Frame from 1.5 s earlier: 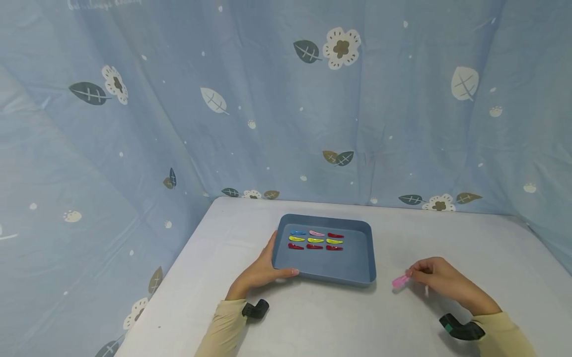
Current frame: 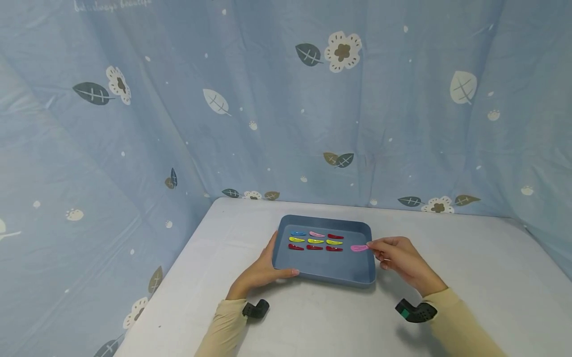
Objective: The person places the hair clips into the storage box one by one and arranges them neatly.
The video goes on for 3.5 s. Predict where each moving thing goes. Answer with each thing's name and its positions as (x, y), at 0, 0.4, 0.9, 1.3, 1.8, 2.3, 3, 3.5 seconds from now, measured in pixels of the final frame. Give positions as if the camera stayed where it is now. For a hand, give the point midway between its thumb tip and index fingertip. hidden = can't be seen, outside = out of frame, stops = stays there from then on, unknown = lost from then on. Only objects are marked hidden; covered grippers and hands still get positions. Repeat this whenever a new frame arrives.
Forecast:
pink hair clip: (359, 248) (340, 243) (322, 239) (309, 241) (301, 245) (297, 250) (295, 253) (295, 255)
right hand: (369, 250) (351, 246) (328, 242) (317, 246) (307, 249) (305, 253) (304, 256) (304, 259)

